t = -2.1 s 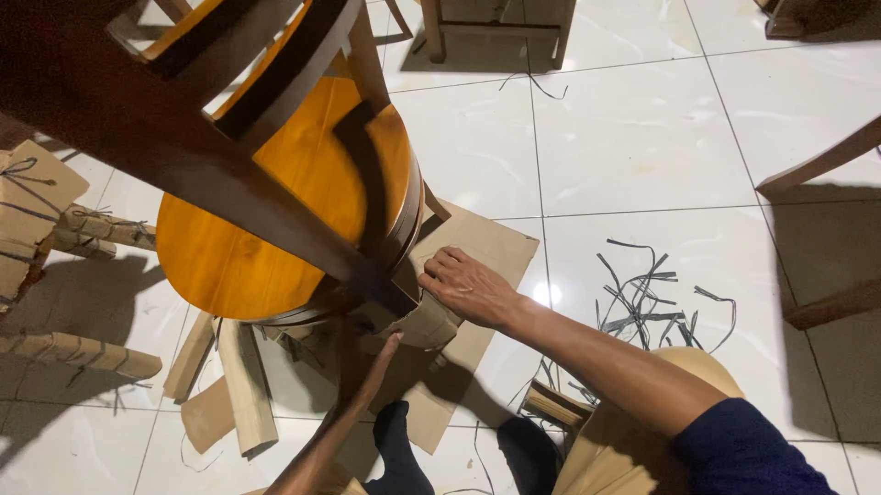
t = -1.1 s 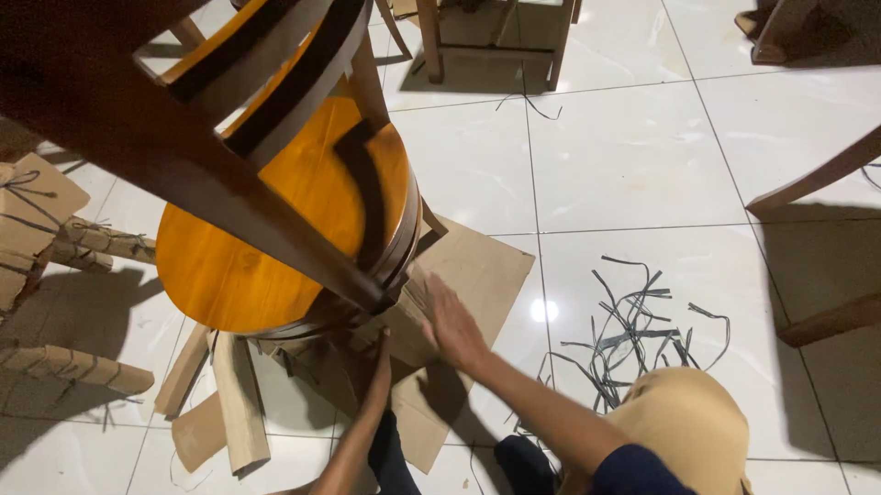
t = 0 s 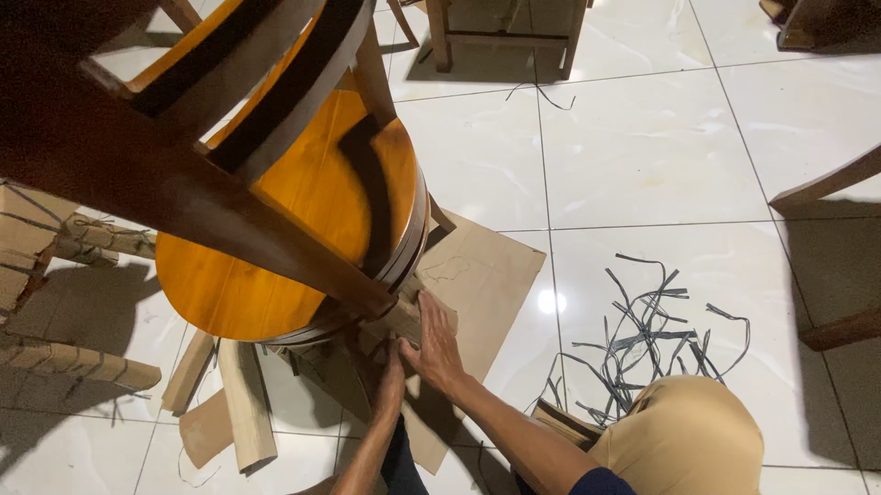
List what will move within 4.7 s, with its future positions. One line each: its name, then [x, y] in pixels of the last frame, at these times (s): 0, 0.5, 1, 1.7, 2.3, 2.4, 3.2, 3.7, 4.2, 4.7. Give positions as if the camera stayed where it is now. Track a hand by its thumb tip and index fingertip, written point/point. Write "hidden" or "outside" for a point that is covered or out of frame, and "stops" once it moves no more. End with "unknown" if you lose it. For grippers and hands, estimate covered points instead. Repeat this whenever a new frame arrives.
left hand: [373, 350]/[394, 335] [405, 329]/[416, 343] [411, 309]/[414, 307] [412, 305]/[417, 307] [415, 304]/[418, 307] [416, 304]/[419, 308] [422, 301]/[417, 301] [421, 316]/[411, 310] [424, 312]/[398, 306] [420, 318]/[396, 311]
right hand: [404, 340]/[421, 294] [406, 330]/[417, 295] [423, 339]/[418, 297] [410, 348]/[421, 303] [410, 349]/[424, 309] [409, 349]/[422, 307] [416, 321]/[416, 330] [421, 305]/[427, 329] [411, 313]/[424, 329] [405, 337]/[427, 318]

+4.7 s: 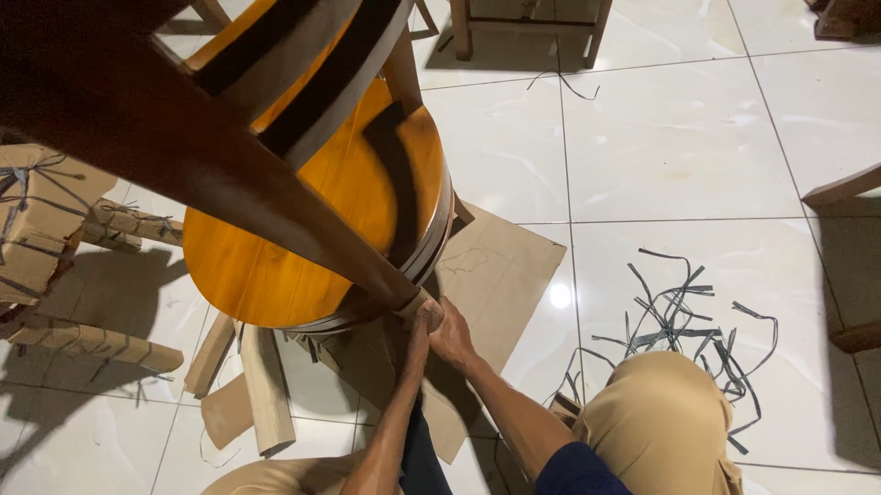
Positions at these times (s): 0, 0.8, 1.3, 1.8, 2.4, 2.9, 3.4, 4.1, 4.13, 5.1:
brown cardboard wrapping piece: [425, 308] [433, 313] [433, 311] [414, 291] [409, 289] [417, 296] [398, 273] [425, 307] [424, 307] [438, 300]
black plastic tying string: hidden hidden hidden hidden hidden hidden hidden [668, 389] [665, 383] [431, 270]
left hand: [430, 303]/[406, 296] [436, 303]/[403, 296] [418, 299]/[393, 290] [357, 284]/[342, 276] [280, 316]/[280, 306] [324, 263]/[325, 262] [391, 268]/[377, 267] [415, 301]/[401, 299] [417, 300]/[396, 297] [430, 286]/[430, 294]
right hand: [415, 322]/[437, 303] [434, 345]/[443, 316] [436, 334]/[445, 315] [422, 294]/[423, 285] [420, 314]/[426, 277] [416, 322]/[425, 296] [590, 341]/[580, 333] [672, 343]/[674, 347] [676, 344]/[677, 347] [436, 266]/[438, 259]

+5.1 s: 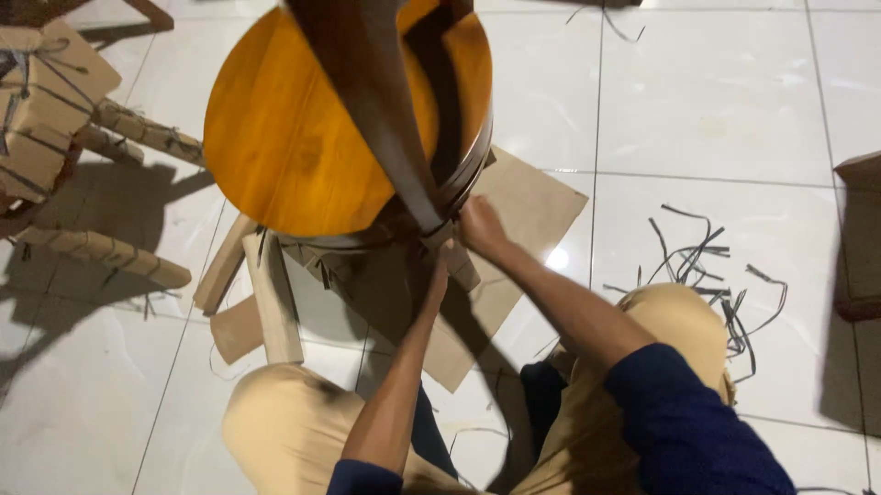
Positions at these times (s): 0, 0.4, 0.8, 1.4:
black plastic tying string: [454, 223] [435, 234] [431, 243] [426, 244]
left hand: [448, 242]/[446, 251] [423, 263]/[420, 260] [410, 272]/[396, 253] [405, 261]/[411, 270]
right hand: [459, 219]/[462, 213] [431, 246]/[440, 238] [417, 257]/[435, 243] [438, 250]/[446, 243]

